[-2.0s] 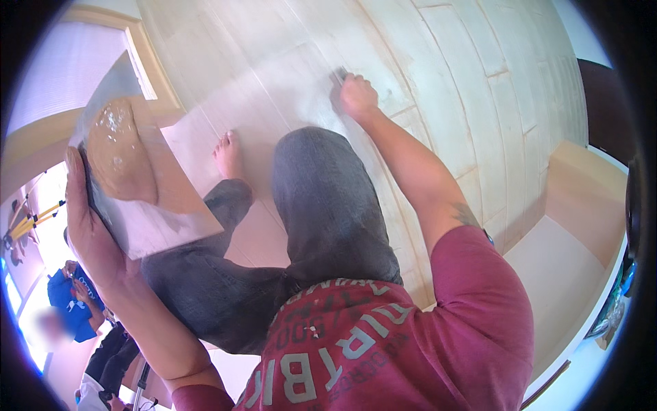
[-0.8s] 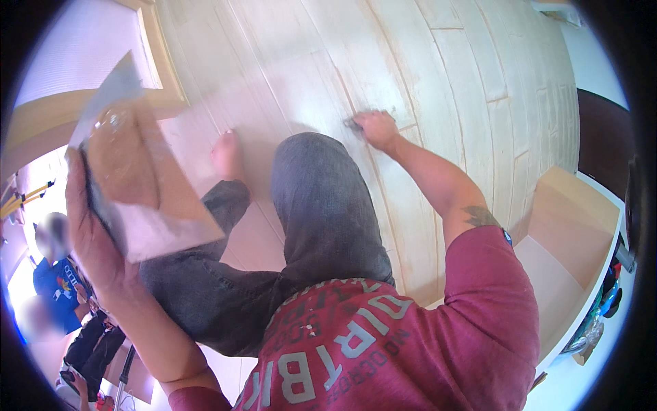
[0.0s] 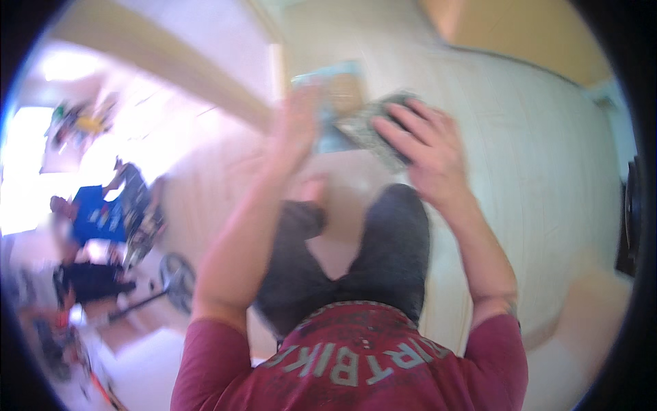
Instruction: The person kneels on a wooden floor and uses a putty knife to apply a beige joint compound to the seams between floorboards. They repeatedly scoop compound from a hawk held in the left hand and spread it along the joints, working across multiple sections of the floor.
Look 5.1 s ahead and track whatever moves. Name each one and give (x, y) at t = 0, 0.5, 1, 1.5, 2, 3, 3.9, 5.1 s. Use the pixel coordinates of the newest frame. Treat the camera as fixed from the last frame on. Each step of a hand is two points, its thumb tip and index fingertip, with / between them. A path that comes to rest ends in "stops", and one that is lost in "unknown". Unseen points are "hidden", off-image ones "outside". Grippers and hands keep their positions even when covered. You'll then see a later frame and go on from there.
metal hawk plate with beige compound: (331, 106) (284, 95) (275, 117) (272, 112) (233, 136) (227, 147) (226, 154) (220, 159)
dark flat putty knife: (380, 128) (425, 125) (440, 129) (444, 141) (413, 135) (405, 152) (410, 128) (394, 142)
left hand: (319, 95)/(321, 87) (248, 82)/(272, 80) (238, 103)/(265, 95) (223, 107)/(249, 97) (197, 108)/(212, 106) (186, 119)/(194, 114) (185, 120)/(196, 114) (178, 138)/(184, 128)
right hand: (414, 148)/(387, 124) (430, 128)/(425, 118) (446, 131)/(439, 128) (447, 143)/(440, 138) (414, 142)/(416, 145) (418, 154)/(410, 151) (418, 131)/(414, 125) (409, 145)/(401, 138)

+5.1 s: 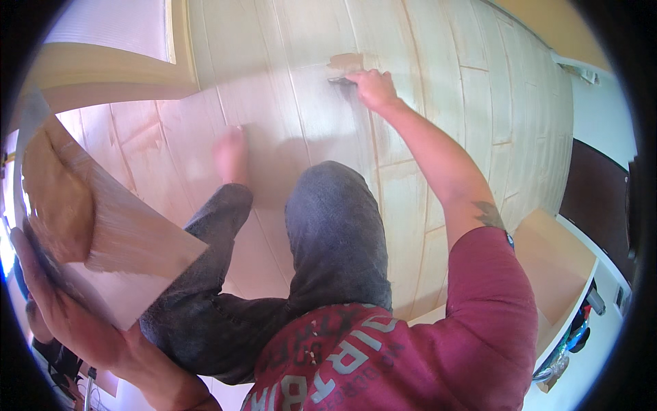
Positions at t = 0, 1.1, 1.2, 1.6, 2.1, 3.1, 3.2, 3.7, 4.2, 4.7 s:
metal hawk plate with beige compound: (92, 221) (103, 222) (95, 219) (101, 214) (97, 211) (111, 111) (115, 106) (116, 191) (130, 244) (129, 235)
dark flat putty knife: (344, 79) (306, 90) (324, 69) (290, 79) (352, 64) (422, 122) (426, 114) (310, 59) (271, 121) (268, 126)
left hand: (22, 252)/(26, 201) (23, 258)/(22, 206) (20, 252)/(19, 195) (25, 245)/(24, 190) (20, 246)/(29, 186) (27, 125)/(79, 63) unknown
right hand: (365, 84)/(353, 73) (317, 91)/(307, 80) (334, 76)/(332, 71) (305, 87)/(304, 88) (351, 80)/(355, 81) (421, 118)/(414, 117) (429, 110)/(421, 108) (328, 55)/(314, 52) (279, 108)/(271, 103) (272, 110)/(262, 108)

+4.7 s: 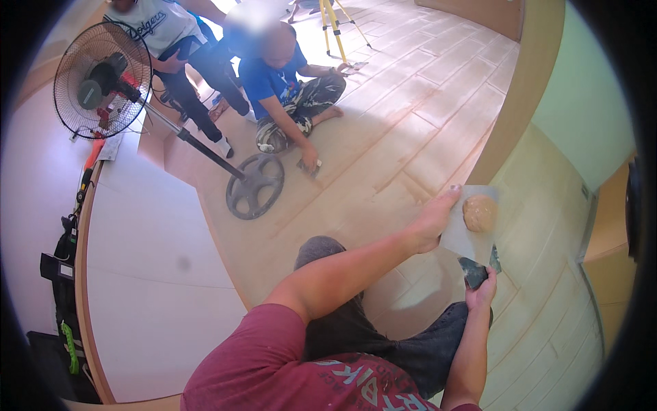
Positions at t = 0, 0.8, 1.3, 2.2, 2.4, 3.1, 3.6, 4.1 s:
metal hawk plate with beige compound: (472, 222) (465, 223) (463, 226) (470, 239) (474, 241) (475, 241) (465, 237) (446, 230)
dark flat putty knife: (478, 268) (479, 267) (479, 265) (477, 282) (474, 283) (477, 285) (488, 262) (467, 255)
left hand: (458, 186)/(474, 198) (451, 189)/(467, 202) (451, 190)/(467, 203) (459, 201)/(472, 215) (464, 203)/(477, 216) (464, 203)/(476, 217) (453, 204)/(468, 219) (436, 202)/(450, 213)
right hand: (489, 264)/(484, 260) (487, 261)/(481, 256) (485, 260)/(480, 255) (489, 260)/(480, 252) (490, 265)/(483, 257) (490, 266)/(484, 258) (485, 261)/(481, 254) (474, 252)/(469, 248)

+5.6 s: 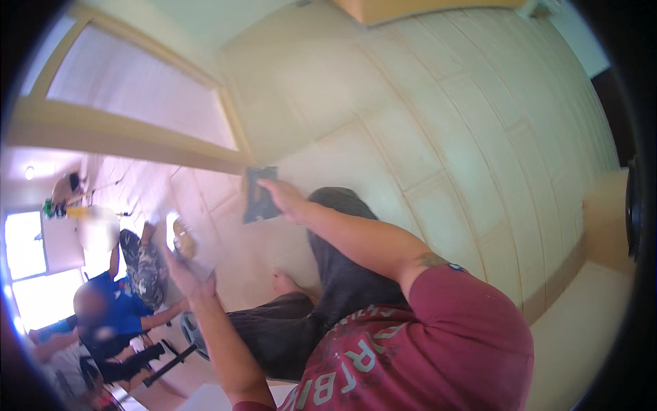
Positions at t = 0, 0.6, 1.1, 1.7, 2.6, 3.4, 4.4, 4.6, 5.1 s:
metal hawk plate with beige compound: (187, 249) (182, 172) (240, 46) (240, 38) (231, 40) (177, 28) (184, 24) (186, 21) (184, 28)
dark flat putty knife: (261, 194) (445, 162) (585, 151) outside (242, 31) (315, 13) (316, 5) stops
left hand: (165, 244)/(176, 228) (158, 151)/(178, 139) (216, 35)/(235, 31) (210, 34)/(226, 32) (213, 35)/(223, 41) (162, 16)/(160, 25) (166, 14)/(172, 22) (169, 12)/(176, 19) (167, 16)/(172, 25)
right hand: (261, 180)/(255, 190) (454, 156)/(449, 152) (596, 161)/(591, 151) outside (260, 26)/(240, 27) (317, 13)/(321, 14) (320, 6)/(322, 7) (319, 6)/(318, 5) (326, 6)/(316, 3)

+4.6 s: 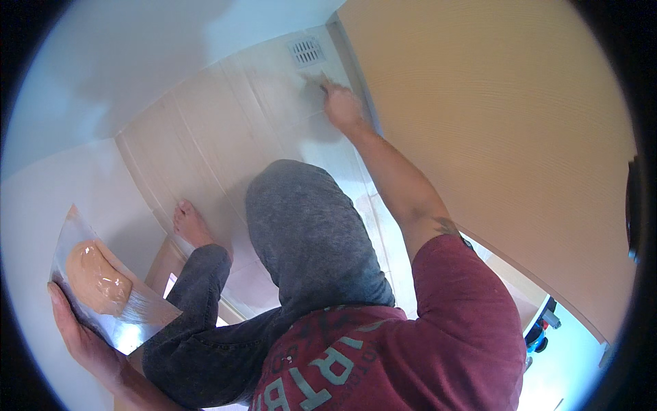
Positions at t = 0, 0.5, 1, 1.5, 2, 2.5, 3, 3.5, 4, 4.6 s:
metal hawk plate with beige compound: (105, 288) (115, 300) (122, 298) (120, 294) (120, 291) (120, 288) (113, 285) (106, 283) (113, 279) (125, 280)
dark flat putty knife: (321, 85) (321, 74) (328, 66) (329, 70) (330, 64) (325, 117) (343, 142) (349, 140) (289, 131) (308, 143)
left hand: (49, 293)/(64, 267) (56, 301)/(68, 280) (61, 299)/(75, 273) (57, 295)/(71, 271) unknown
right hand: (328, 98)/(324, 86) (335, 88)/(319, 70) (334, 76)/(331, 70) (327, 88)/(330, 87) (333, 74)/(337, 73) (331, 131)/(335, 124) (340, 163)/(345, 152) (346, 155)/(349, 154) (301, 138)/(293, 126) (321, 148)/(308, 137)

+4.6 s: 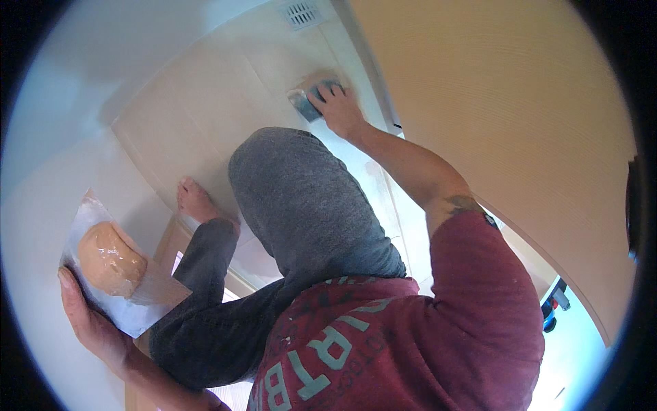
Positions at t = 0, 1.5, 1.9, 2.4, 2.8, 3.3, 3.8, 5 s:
metal hawk plate with beige compound: (118, 269) (107, 273) (109, 265) (109, 267) (107, 266) stops
dark flat putty knife: (313, 101) (307, 82) (323, 98) (271, 54) (312, 59) (367, 119) (351, 131) (350, 76)
right hand: (328, 105)/(312, 94) (314, 93)/(314, 89) (309, 117)/(312, 118) (260, 69)/(267, 73) (295, 77)/(303, 78) (359, 127)/(363, 117) (356, 145)/(362, 133) (341, 81)/(348, 80)

